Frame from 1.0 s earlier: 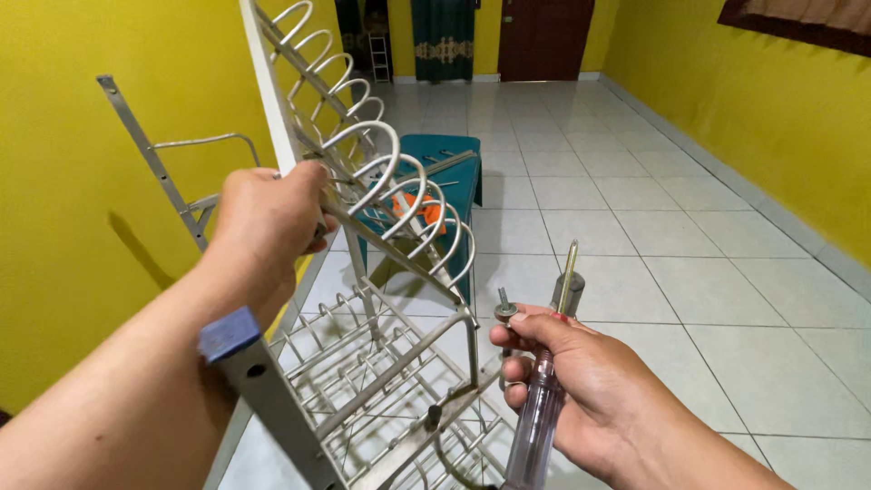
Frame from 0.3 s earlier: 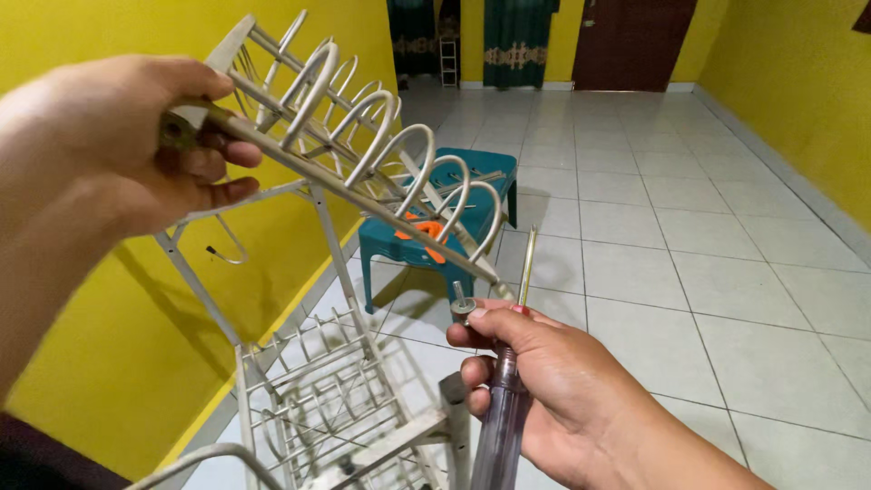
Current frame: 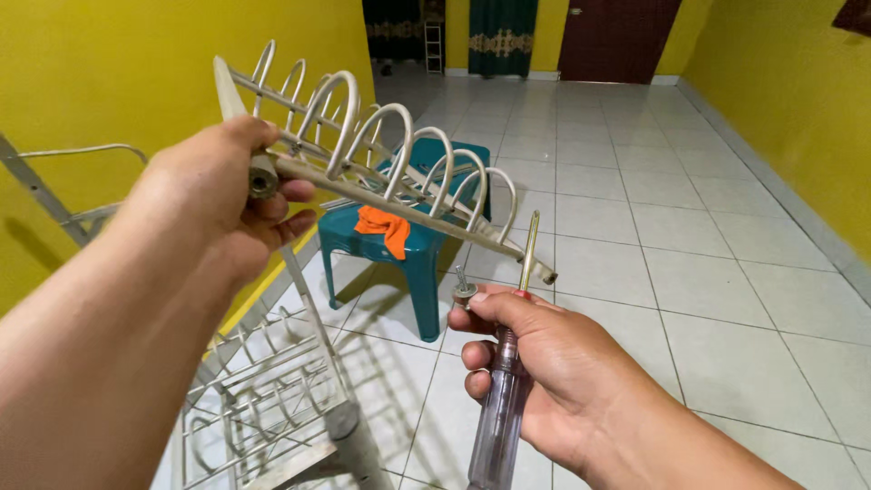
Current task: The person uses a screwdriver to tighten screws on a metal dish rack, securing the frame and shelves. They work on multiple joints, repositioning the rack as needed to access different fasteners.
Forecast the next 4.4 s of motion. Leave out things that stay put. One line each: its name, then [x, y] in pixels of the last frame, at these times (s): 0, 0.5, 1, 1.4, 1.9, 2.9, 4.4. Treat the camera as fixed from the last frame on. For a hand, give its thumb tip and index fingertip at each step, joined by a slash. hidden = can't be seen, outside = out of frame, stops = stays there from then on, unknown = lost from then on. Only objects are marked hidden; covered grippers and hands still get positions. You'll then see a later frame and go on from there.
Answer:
metal wire rack shelf with loops: [367, 163] [421, 168] [428, 135] [422, 109] [393, 108] [387, 122] [386, 131]
clear-handled screwdriver: [505, 367] [505, 287] [504, 185] [504, 138] [469, 128] [446, 145] [441, 196]
screw with round washer: [464, 289] [470, 239] [475, 158] [472, 119] [440, 114] [418, 141] [424, 204]
left hand: [263, 128]/[277, 149] [372, 155]/[386, 176] [399, 140]/[405, 153] [405, 117]/[410, 123] [387, 122]/[395, 125] [404, 134]/[412, 134] [413, 153]/[419, 154]
right hand: [481, 293]/[477, 298] [480, 242]/[475, 243] [484, 157]/[481, 164] [480, 119]/[479, 124] [445, 113]/[443, 116] [423, 140]/[421, 143] [421, 194]/[423, 199]

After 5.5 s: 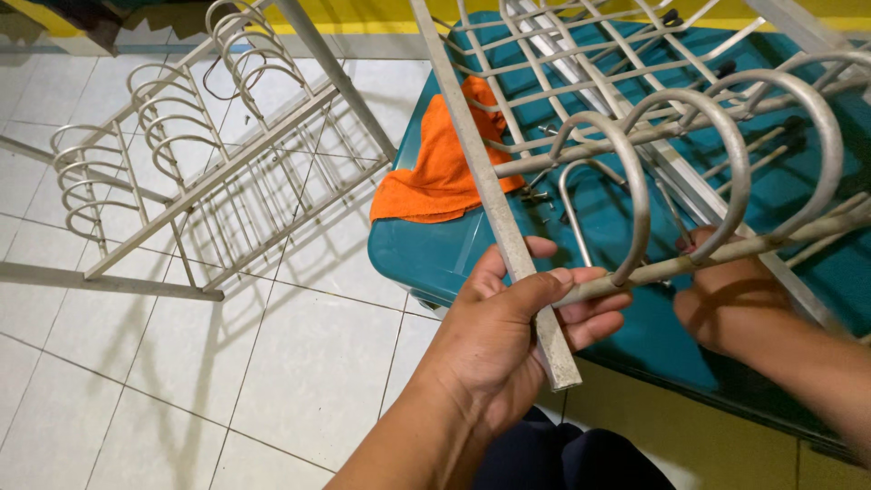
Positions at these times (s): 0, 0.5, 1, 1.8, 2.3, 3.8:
metal wire rack shelf with loops: [640, 116] [606, 105] [449, 53] outside outside hidden
orange cloth: [441, 163] [441, 163] [461, 131] [465, 122] [472, 103] [95, 104]
left hand: [561, 272]/[547, 247] [526, 267]/[514, 234] [433, 225]/[424, 189] [356, 226]/[373, 169] [58, 42]/[106, 72] outside
right hand: [685, 284]/[686, 240] [690, 268]/[693, 260] [486, 230]/[473, 191] [504, 181]/[479, 146] outside outside

